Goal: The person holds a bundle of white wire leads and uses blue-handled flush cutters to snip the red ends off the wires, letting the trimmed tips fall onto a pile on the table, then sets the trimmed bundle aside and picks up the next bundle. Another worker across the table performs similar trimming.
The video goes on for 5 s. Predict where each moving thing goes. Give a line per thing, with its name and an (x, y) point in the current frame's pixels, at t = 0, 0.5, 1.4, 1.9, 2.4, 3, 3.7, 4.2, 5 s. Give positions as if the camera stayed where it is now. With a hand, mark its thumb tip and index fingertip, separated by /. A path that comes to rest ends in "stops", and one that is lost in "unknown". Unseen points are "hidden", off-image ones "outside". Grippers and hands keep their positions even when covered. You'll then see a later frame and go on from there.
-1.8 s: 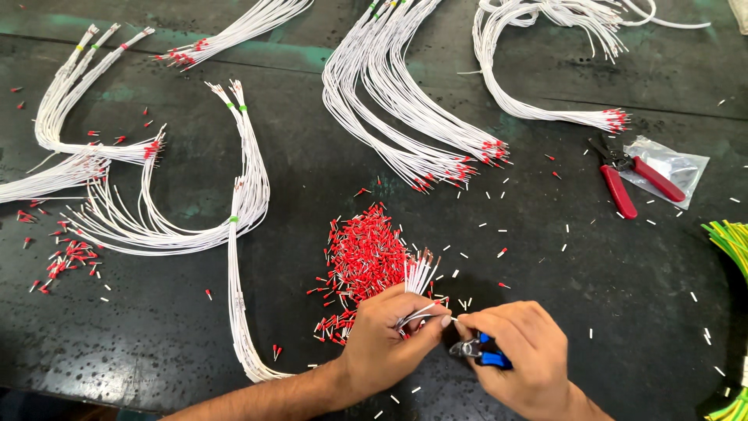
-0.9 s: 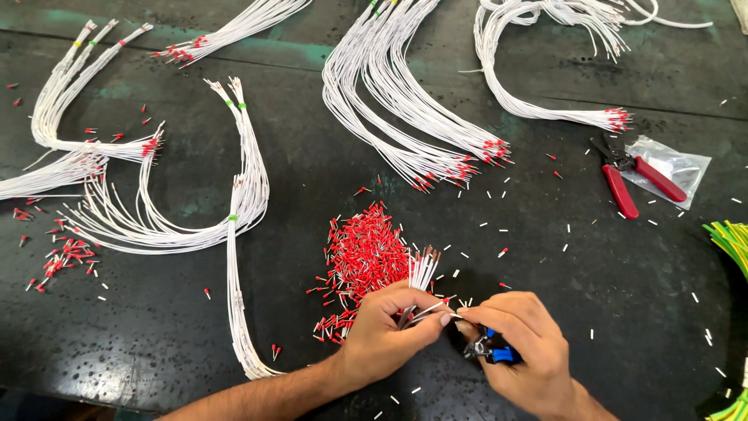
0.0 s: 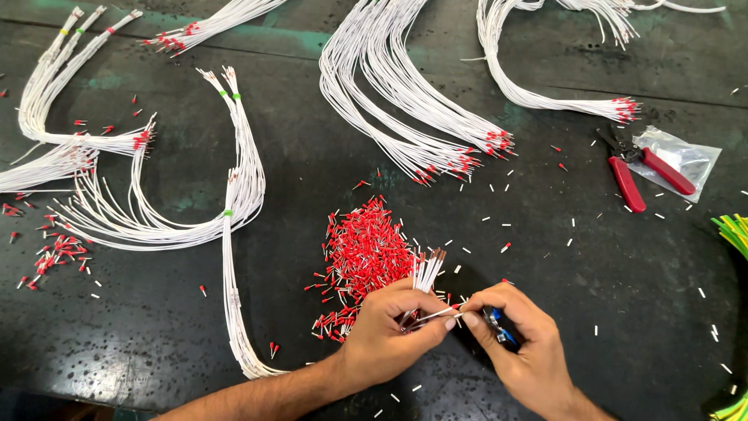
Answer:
blue-handled flush cutters: (498, 327) (480, 319) (486, 317) (486, 317) (484, 315) (474, 327) (478, 331) stops
bundle of white wires: (424, 277) (405, 264) (409, 270) (426, 278) (416, 268) (417, 271) stops
left hand: (445, 327)/(447, 319) (434, 304)/(435, 295) (434, 315)/(430, 307) (437, 317)/(437, 320) (434, 309)/(432, 307) (432, 315)/(432, 311) (435, 320)/(433, 315) stops
right hand: (468, 319)/(472, 309) (468, 324)/(459, 290) (454, 316)/(449, 305) (456, 314)/(456, 307) (456, 313)/(457, 285) (452, 323)/(448, 286) (453, 326)/(446, 291) stops

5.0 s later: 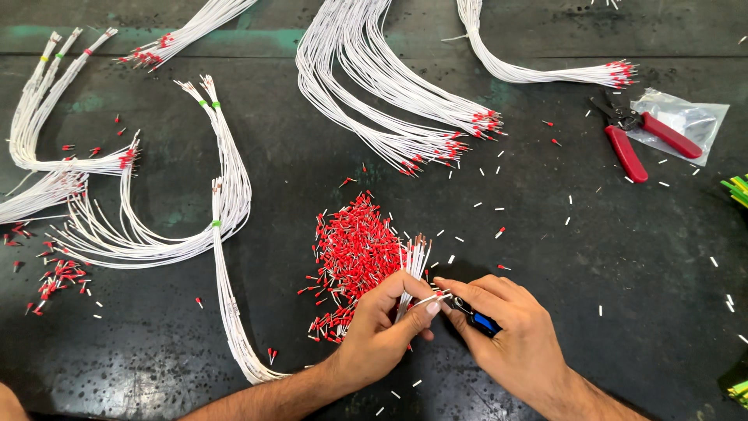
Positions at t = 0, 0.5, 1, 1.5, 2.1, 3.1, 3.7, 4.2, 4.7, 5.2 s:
blue-handled flush cutters: (476, 317) (476, 317) (478, 318) (479, 318) (478, 318) (481, 316) (489, 305) (499, 297) (490, 272) (490, 272)
bundle of white wires: (414, 263) (414, 263) (415, 263) (415, 263) (414, 262) (414, 259) (418, 259) (402, 246) (409, 256) (418, 268)
left hand: (431, 308)/(433, 304) (432, 308)/(434, 304) (433, 309)/(435, 304) (434, 310)/(434, 306) (432, 308)/(434, 304) (433, 302)/(439, 296) (437, 297)/(442, 300) (420, 279)/(425, 283) (437, 302)/(435, 300) (441, 316)/(436, 320)
right hand: (451, 314)/(441, 281) (451, 314)/(441, 281) (451, 316)/(443, 283) (453, 316)/(443, 283) (450, 315)/(442, 281) (458, 322)/(450, 296) (493, 297)/(467, 271) (485, 296)/(478, 264) (461, 312)/(450, 288) (460, 309)/(455, 298)

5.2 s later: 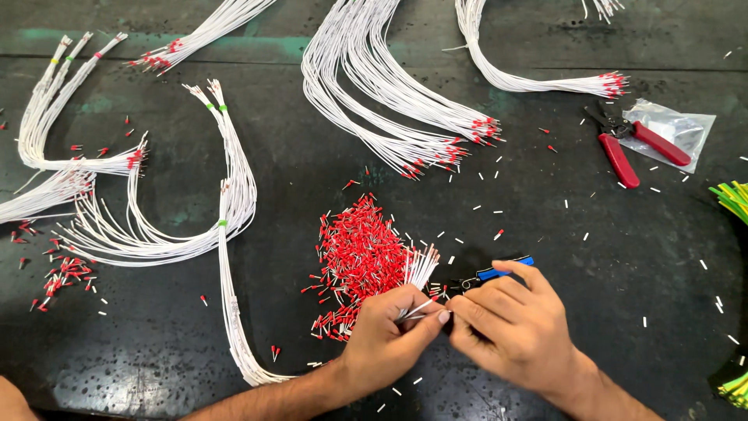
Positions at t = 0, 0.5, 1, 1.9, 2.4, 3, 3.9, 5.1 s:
bundle of white wires: (418, 271) (418, 272) (423, 278) (399, 256) (400, 255) (397, 253) (404, 251) (412, 257)
left hand: (440, 319)/(435, 323) (441, 318)/(437, 322) (443, 323)/(439, 329) (418, 293)/(424, 296) (421, 295)/(425, 300) (420, 291)/(422, 297) (434, 291)/(433, 293) (439, 302)/(437, 304)
right hand: (459, 312)/(454, 300) (461, 317)/(458, 303) (462, 317)/(460, 311) (433, 326)/(426, 297) (442, 313)/(434, 294) (461, 284)/(470, 279) (473, 285)/(466, 275) (456, 300)/(453, 285)

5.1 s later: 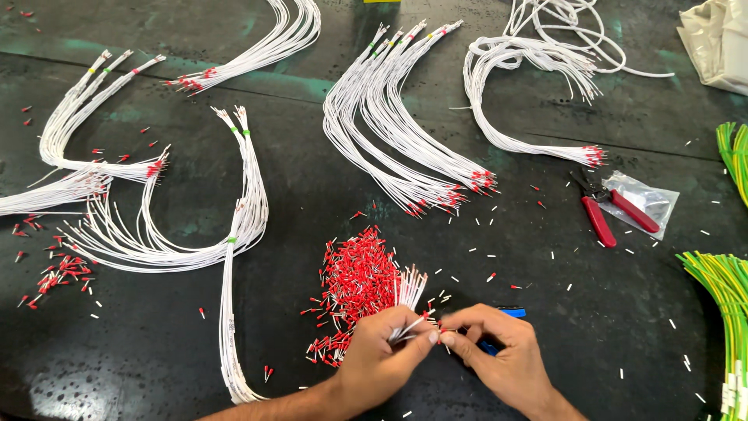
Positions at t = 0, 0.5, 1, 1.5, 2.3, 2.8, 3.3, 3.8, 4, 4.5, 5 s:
bundle of white wires: (409, 291) (409, 291) (406, 287) (408, 296) (397, 256) (385, 245) (406, 261) (412, 288) (414, 289) (419, 287) (408, 307)
left hand: (431, 337)/(428, 339) (427, 339)/(429, 335) (419, 334)/(422, 331) (403, 344)/(421, 344) (397, 296)/(402, 290) (378, 263)/(381, 278) (400, 282)/(413, 289) (409, 313)/(414, 309) (411, 313)/(415, 311) (413, 308)/(420, 301) (407, 328)/(409, 330)
right hand: (446, 338)/(445, 323) (446, 341)/(449, 328) (438, 342)/(452, 320) (413, 376)/(408, 365) (392, 307)/(392, 311) (394, 308)/(387, 280) (405, 302)/(410, 296) (419, 303)/(422, 289) (424, 296)/(419, 287) (453, 303)/(454, 292) (476, 295)/(472, 283)

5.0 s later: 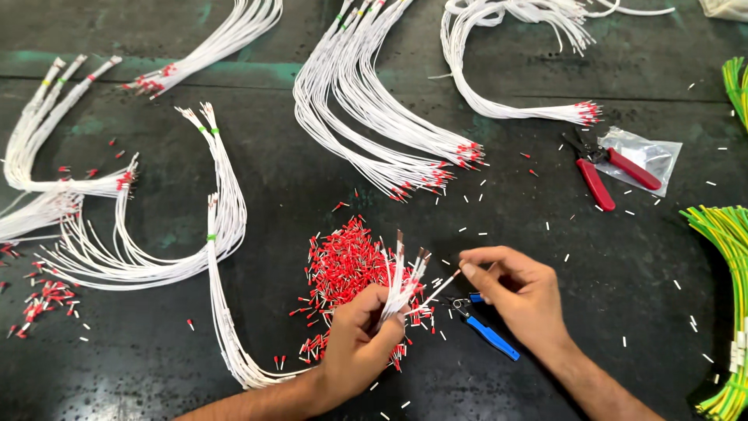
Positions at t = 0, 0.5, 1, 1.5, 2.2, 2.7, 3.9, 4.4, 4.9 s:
bundle of white wires: (400, 292) (406, 295) (410, 293) (411, 292) (403, 288) (418, 298) stops
left hand: (401, 314)/(403, 315) (405, 317)/(407, 317) (405, 320)/(411, 316) (406, 320)/(412, 314) (405, 312)/(407, 310) (407, 317)/(415, 329) (417, 316)/(421, 308) stops
right hand: (470, 271)/(465, 259) (487, 275)/(478, 265) (489, 269)/(481, 258) (483, 276)/(476, 265) (423, 334)/(421, 294) (445, 327)/(424, 306) (485, 266)/(479, 247) (488, 271)/(477, 255) (488, 274)/(476, 257)

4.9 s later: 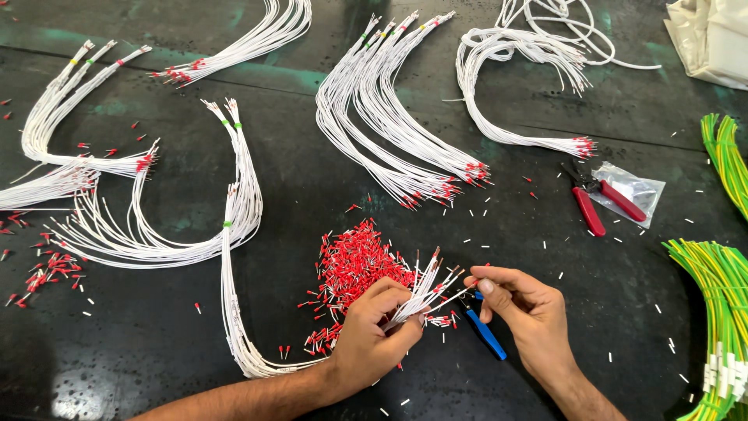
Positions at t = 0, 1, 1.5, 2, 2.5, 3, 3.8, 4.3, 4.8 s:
right hand: (487, 286)/(476, 270) (488, 288)/(478, 271) (484, 290)/(472, 274) (459, 305)/(456, 288) (451, 324)/(448, 309) (468, 308)/(475, 294) (495, 286)/(487, 277) stops

